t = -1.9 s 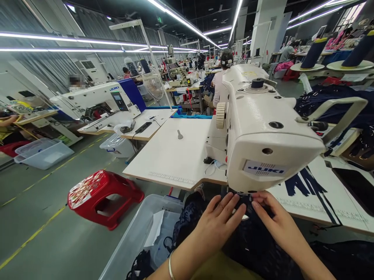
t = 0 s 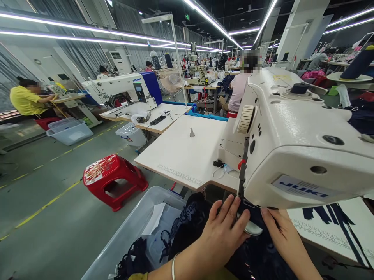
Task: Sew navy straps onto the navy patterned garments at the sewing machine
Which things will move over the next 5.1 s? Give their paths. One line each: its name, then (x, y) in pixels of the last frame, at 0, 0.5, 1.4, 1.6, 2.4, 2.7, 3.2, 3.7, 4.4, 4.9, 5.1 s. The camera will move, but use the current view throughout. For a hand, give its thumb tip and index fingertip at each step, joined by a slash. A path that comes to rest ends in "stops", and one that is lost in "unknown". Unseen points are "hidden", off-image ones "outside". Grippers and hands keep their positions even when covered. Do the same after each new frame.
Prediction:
navy patterned garment: (257, 253) (257, 252) (257, 263) (257, 264) (261, 256) (261, 255) (267, 251) (275, 253) (276, 256) (272, 261) (271, 261)
navy strap with metal slider: hidden hidden hidden hidden hidden hidden hidden (307, 198) (299, 217) (268, 215) (261, 213)
left hand: (249, 235)/(248, 213) (250, 234)/(251, 214) (243, 238)/(256, 226) (243, 235)/(255, 221) (239, 229)/(250, 216) (240, 228)/(250, 217) (243, 227)/(249, 214) (244, 227)/(253, 215) (248, 256)/(251, 240) (256, 240)/(263, 232) (246, 235)/(258, 225)
right hand: (262, 212)/(255, 206) (263, 229)/(260, 230) (259, 214)/(259, 218) (257, 215)/(259, 222) (263, 204)/(263, 208) (264, 205)/(262, 208) (274, 201)/(268, 199) (306, 193)/(310, 193) (317, 216)/(302, 215) (275, 202)/(271, 206) (269, 206)/(267, 208)

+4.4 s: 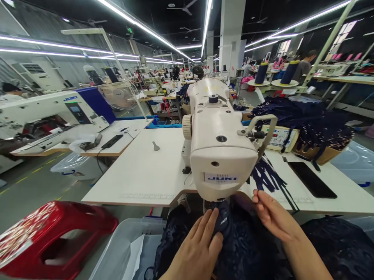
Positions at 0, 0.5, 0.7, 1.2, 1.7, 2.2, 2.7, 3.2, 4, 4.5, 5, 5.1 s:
navy patterned garment: (240, 241) (236, 248) (236, 249) (234, 249) (236, 247) (237, 243) (242, 240) (243, 239) (238, 239) (241, 240) stops
navy strap with metal slider: (250, 198) (229, 206) (224, 207) (221, 207) (222, 207) (221, 207) hidden hidden hidden hidden hidden hidden
left hand: (220, 254)/(219, 237) (221, 236)/(227, 225) (214, 235)/(222, 220) (218, 236)/(225, 222) (221, 234)/(228, 220) (223, 238)/(226, 219) (229, 226)/(224, 209) (228, 225)/(224, 208) (229, 229)/(221, 210) (229, 229)/(223, 210) (232, 226)/(224, 208) (232, 226)/(224, 208)
right hand: (258, 192)/(252, 195) (231, 192)/(231, 196) (228, 198)/(229, 200) (224, 200)/(226, 202) (224, 200)/(225, 199) (225, 200)/(223, 198) (219, 193)/(217, 192) (218, 192)/(218, 196) (219, 192)/(216, 185) (222, 193)/(217, 187) (221, 190)/(217, 193) (221, 190)/(217, 193)

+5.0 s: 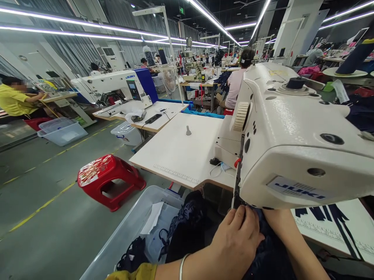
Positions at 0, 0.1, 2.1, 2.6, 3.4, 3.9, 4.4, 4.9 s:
navy patterned garment: (272, 255) (272, 255) (250, 248) (246, 272) outside (262, 265) (253, 272) (258, 278)
navy strap with metal slider: hidden hidden (259, 215) (249, 240) (261, 248) (263, 243) (267, 231) (283, 243)
left hand: (266, 236)/(258, 213) (266, 237)/(258, 214) (188, 199)/(184, 202) (244, 243)/(252, 245) (250, 251)/(257, 260) (261, 270)/(257, 264) (261, 244)/(250, 237) (255, 249)/(258, 252)
right hand: (256, 192)/(249, 194) (256, 193)/(249, 194) outside/(359, 233) (257, 245)/(251, 239) (265, 253)/(256, 254) (271, 242)/(262, 231) (268, 259)/(259, 238) (270, 249)/(269, 250)

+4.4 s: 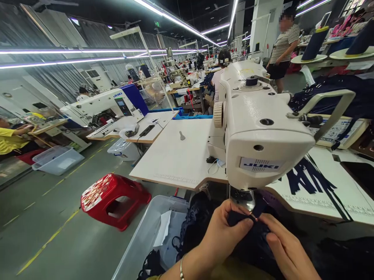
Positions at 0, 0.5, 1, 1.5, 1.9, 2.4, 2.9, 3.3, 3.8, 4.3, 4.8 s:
navy patterned garment: (252, 249) (257, 253) (258, 252) (255, 252) (252, 248) (254, 241) (261, 238) (263, 235) (267, 241) (260, 248) (259, 252)
navy strap with metal slider: (259, 210) (272, 218) (273, 221) (268, 218) (254, 203) (250, 198) (249, 198) (248, 196) (259, 199) (274, 213) (282, 226)
left hand: (252, 222)/(244, 218) (251, 229)/(252, 229) (255, 230)/(249, 229) (254, 229)/(247, 229) (246, 221)/(238, 218) (237, 227)/(251, 221) (240, 218)/(252, 211) (250, 217)/(248, 201) (254, 227)/(256, 220) (254, 220)/(251, 217) (253, 224)/(256, 221)
right hand: (263, 235)/(254, 219) (263, 225)/(262, 226) (263, 228)/(263, 229) (257, 228)/(258, 225) (248, 209)/(246, 209) (246, 198)/(250, 192) (253, 189)/(253, 187) (249, 182)/(246, 175) (255, 207)/(258, 213) (262, 221)/(258, 220) (265, 227)/(259, 227)

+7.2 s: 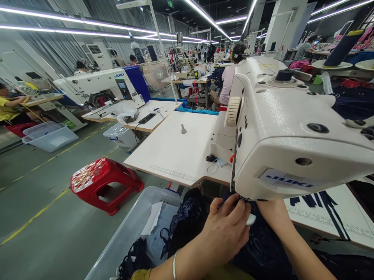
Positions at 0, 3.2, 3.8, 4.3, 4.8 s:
navy patterned garment: (262, 247) (254, 240) (261, 253) (257, 251) (244, 241)
left hand: (250, 225)/(251, 207) (241, 252)/(243, 230) (256, 254)/(248, 242) (259, 265)/(249, 236) (235, 212)/(236, 208)
right hand: (251, 186)/(246, 188) (272, 226)/(263, 226) (265, 218)/(257, 220) (256, 229)/(250, 224) (249, 212)/(245, 210)

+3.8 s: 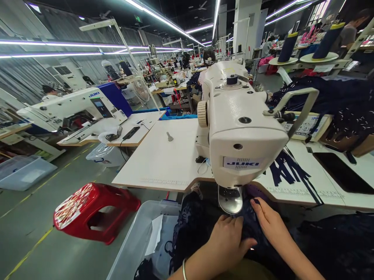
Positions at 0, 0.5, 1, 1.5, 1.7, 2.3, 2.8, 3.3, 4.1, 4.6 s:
navy patterned garment: (254, 237) (250, 236) (234, 229) (244, 230) (245, 228) (248, 227) (248, 226) (247, 226) (249, 229) (249, 230)
left hand: (251, 239)/(243, 230) (254, 248)/(242, 224) (222, 204)/(223, 201) (228, 211)/(237, 202) (227, 208)/(233, 197) (228, 206)/(233, 193) (228, 205)/(231, 192) (227, 204)/(231, 192) (236, 217)/(240, 199) (235, 212)/(236, 195)
right hand: (252, 204)/(247, 207) (246, 215)/(242, 213) (235, 201)/(234, 201) (237, 185)/(238, 188) (237, 185)/(238, 189) (239, 182)/(234, 181) (239, 184)/(234, 178) (238, 183)/(233, 180) (240, 187)/(240, 187) (239, 185)/(241, 191)

